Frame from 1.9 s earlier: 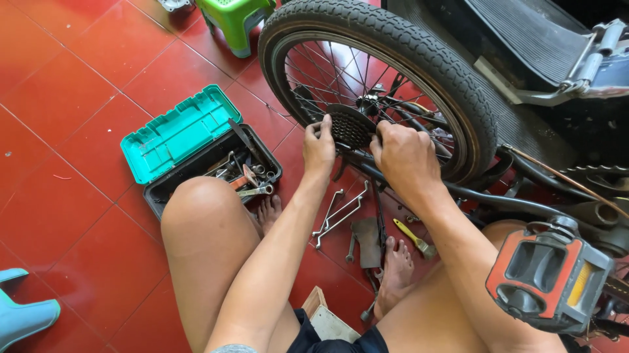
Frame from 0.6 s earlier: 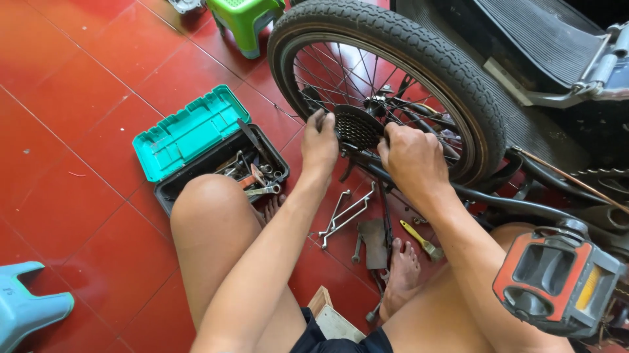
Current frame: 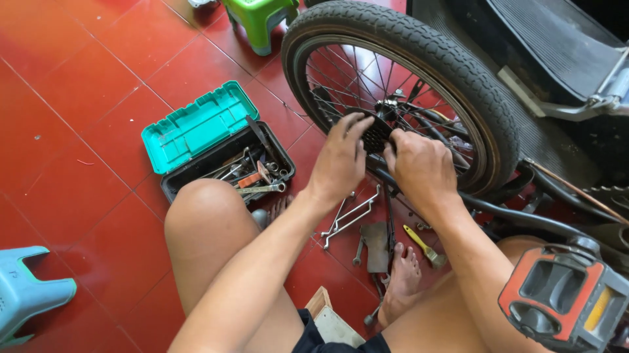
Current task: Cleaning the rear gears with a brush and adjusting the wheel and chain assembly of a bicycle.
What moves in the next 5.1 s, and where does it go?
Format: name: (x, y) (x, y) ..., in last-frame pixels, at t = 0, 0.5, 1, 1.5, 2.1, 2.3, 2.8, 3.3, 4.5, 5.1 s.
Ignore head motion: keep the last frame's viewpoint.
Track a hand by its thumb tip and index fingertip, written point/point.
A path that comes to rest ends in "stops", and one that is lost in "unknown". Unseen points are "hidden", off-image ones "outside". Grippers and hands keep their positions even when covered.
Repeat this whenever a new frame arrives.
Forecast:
left hand: (358, 145)/(373, 117) (346, 154)/(350, 112) (340, 161)/(343, 128) (339, 161)/(343, 131) (352, 159)/(364, 116) (340, 161)/(349, 150) (363, 161)/(380, 125) (353, 158)/(348, 137) (368, 171)/(349, 116) (370, 169)/(358, 116)

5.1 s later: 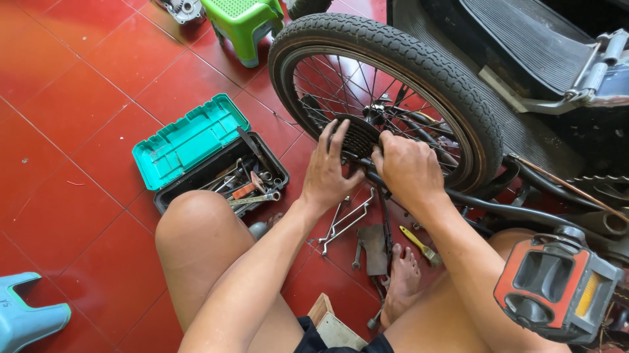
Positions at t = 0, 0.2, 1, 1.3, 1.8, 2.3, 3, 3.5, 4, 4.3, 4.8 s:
left hand: (360, 172)/(347, 119) (361, 175)/(352, 170) (360, 168)/(346, 161) (355, 165)/(350, 122) (351, 177)/(336, 154) (354, 166)/(354, 118) (357, 171)/(337, 122) (356, 169)/(336, 120) (356, 168)/(334, 123) (358, 171)/(336, 137) (355, 165)/(354, 118)

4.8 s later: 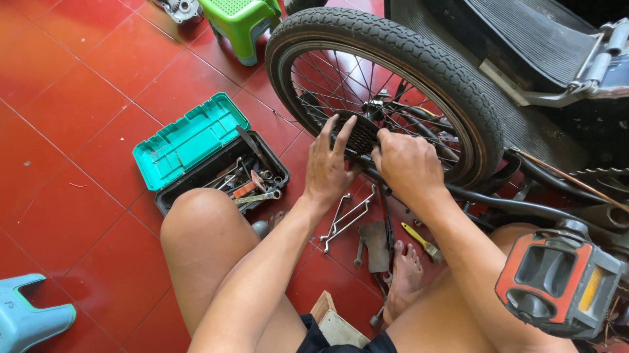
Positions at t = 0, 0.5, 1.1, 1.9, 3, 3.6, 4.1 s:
left hand: (355, 164)/(353, 116) (359, 169)/(338, 133) (360, 169)/(335, 127) (359, 170)/(338, 138) (356, 165)/(344, 114) (357, 164)/(336, 115) (355, 164)/(343, 117)

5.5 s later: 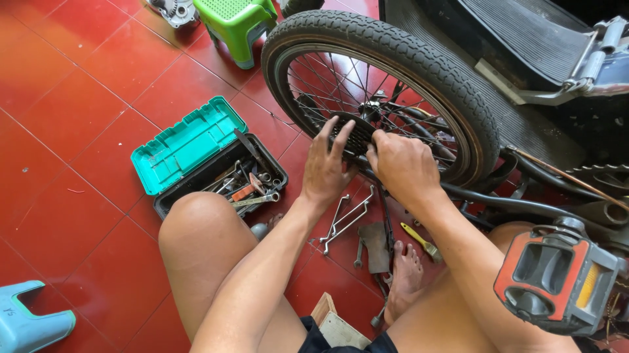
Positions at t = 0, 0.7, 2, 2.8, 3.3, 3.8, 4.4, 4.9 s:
left hand: (353, 163)/(351, 121) (355, 169)/(331, 130) (352, 161)/(356, 120) (353, 163)/(354, 119) (357, 171)/(326, 126) (361, 170)/(337, 138) (358, 169)/(332, 131) (359, 168)/(341, 148)

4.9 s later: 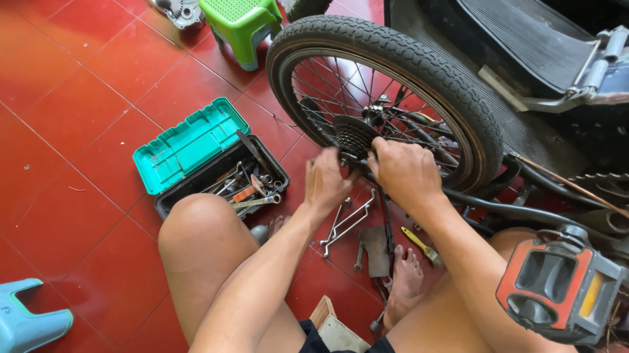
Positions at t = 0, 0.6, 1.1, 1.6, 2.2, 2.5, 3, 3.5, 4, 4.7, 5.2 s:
left hand: (361, 172)/(343, 152) (361, 173)/(346, 159) (363, 175)/(349, 171) (362, 173)/(341, 156) (358, 169)/(344, 119) (357, 170)/(326, 121) (355, 168)/(340, 122) (353, 167)/(341, 119) (355, 166)/(348, 120) (361, 171)/(344, 170) (358, 169)/(337, 119)

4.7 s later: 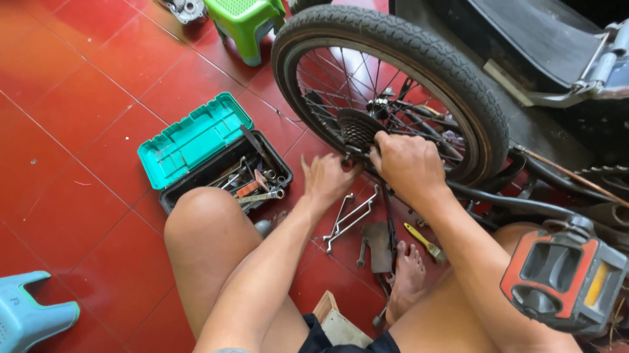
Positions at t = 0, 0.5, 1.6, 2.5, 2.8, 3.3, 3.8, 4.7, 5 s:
black bicycle gear cassette: (359, 131) (358, 134) (360, 132) (359, 133) (360, 132) (360, 131) (355, 145) stops
left hand: (364, 167)/(347, 166) (361, 165)/(341, 115) (362, 166)/(344, 114) (360, 165)/(333, 116) (361, 162)/(348, 114) (359, 164)/(352, 114) (356, 178)/(340, 165) (330, 256)/(329, 234) (323, 249)/(320, 233)
right hand: (377, 147)/(385, 148) (376, 150)/(385, 146) (375, 150)/(383, 147) (376, 151)/(381, 148) (376, 151)/(381, 148) (376, 150)/(381, 148) (370, 161)/(380, 158) (377, 260)/(376, 255) (356, 270)/(363, 267)

